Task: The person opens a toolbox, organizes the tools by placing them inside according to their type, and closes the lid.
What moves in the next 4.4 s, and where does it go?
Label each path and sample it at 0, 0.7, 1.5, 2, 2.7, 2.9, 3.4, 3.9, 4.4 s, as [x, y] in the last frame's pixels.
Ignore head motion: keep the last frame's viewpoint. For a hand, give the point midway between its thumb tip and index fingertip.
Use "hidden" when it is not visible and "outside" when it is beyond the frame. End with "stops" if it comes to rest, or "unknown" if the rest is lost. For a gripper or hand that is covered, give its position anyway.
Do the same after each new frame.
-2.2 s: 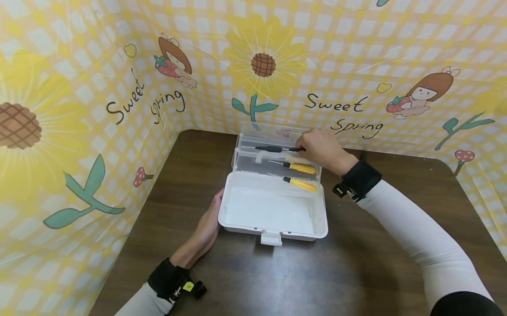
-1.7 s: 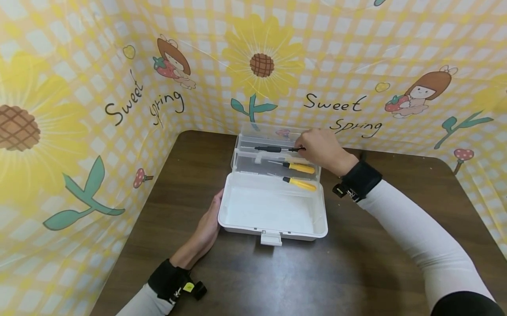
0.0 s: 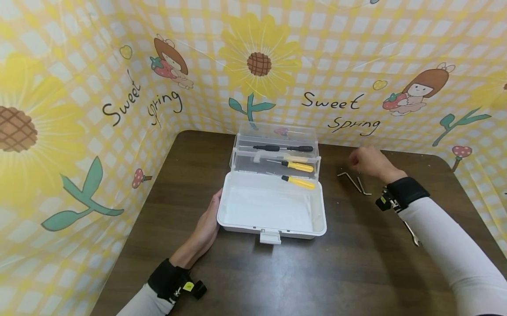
silver hex key: [350, 180] [351, 181] [348, 175] [336, 144] [305, 127] [298, 127] [282, 133] [274, 135] [273, 135]
right hand: [341, 166] [336, 173] [333, 171] [329, 143] [299, 128] [293, 128] [273, 134] [267, 136] [266, 136]

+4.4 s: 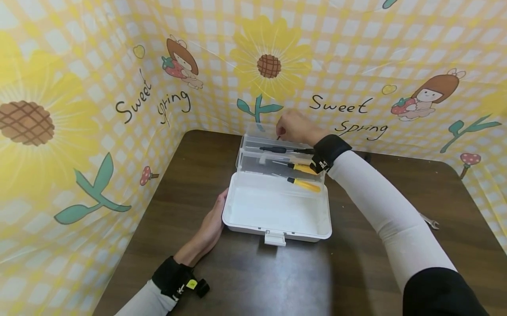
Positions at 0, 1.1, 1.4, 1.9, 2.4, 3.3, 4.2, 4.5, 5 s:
silver hex key: [369, 191] [369, 191] [369, 191] [369, 191] [369, 191] [363, 187] [360, 191] [361, 185] [358, 171]
right hand: [273, 137] [315, 124] [337, 139] [355, 173] [358, 189] [354, 188] [349, 195] [350, 189] [351, 175]

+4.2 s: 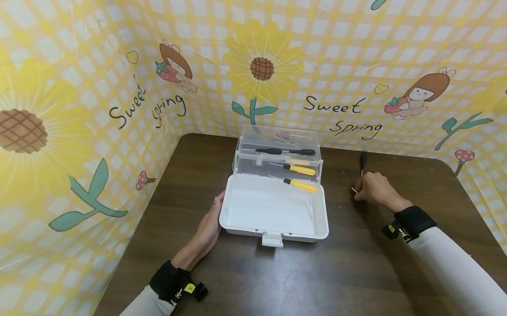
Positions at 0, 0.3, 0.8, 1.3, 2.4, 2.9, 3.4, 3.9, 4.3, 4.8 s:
silver hex key: [356, 190] [356, 184] [353, 171] [343, 152] [304, 135] [293, 138] [293, 138] [295, 138] stops
right hand: [346, 194] [346, 188] [346, 175] [338, 155] [296, 136] [287, 139] [288, 140] [291, 138] [302, 129] [335, 130]

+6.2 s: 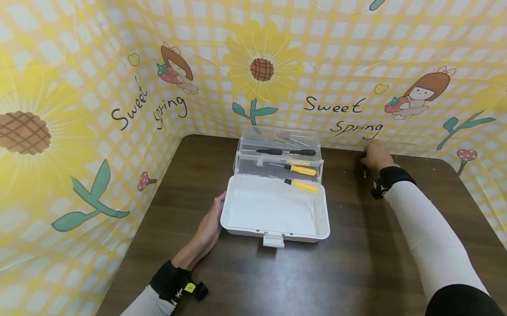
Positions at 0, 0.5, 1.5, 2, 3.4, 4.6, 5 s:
small dark green screwdriver: [365, 165] [366, 167] [347, 171] [345, 173] [347, 177] [348, 172] [345, 172]
right hand: [355, 158] [352, 157] [336, 169] [334, 172] [344, 174] [339, 178] [342, 179]

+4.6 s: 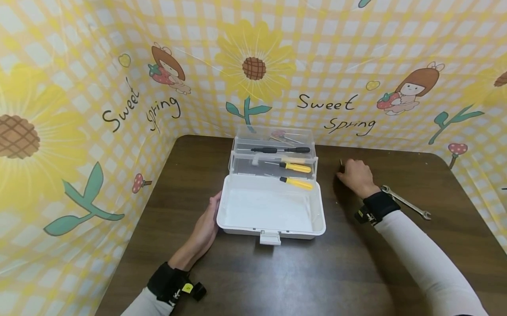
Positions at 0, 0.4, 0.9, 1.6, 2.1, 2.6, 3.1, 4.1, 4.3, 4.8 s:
small dark green screwdriver: [342, 169] [339, 169] [338, 169] [340, 167] [340, 156] [331, 149] [316, 149] [293, 153] stops
right hand: [334, 175] [336, 176] [336, 177] [336, 172] [336, 161] [328, 153] [310, 150] [290, 154] stops

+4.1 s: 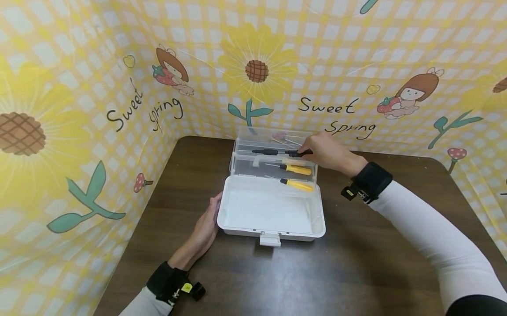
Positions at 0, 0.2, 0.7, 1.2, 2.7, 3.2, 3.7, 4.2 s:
right hand: [291, 156] [290, 156] [290, 157] [293, 154] [377, 200] [384, 213] stops

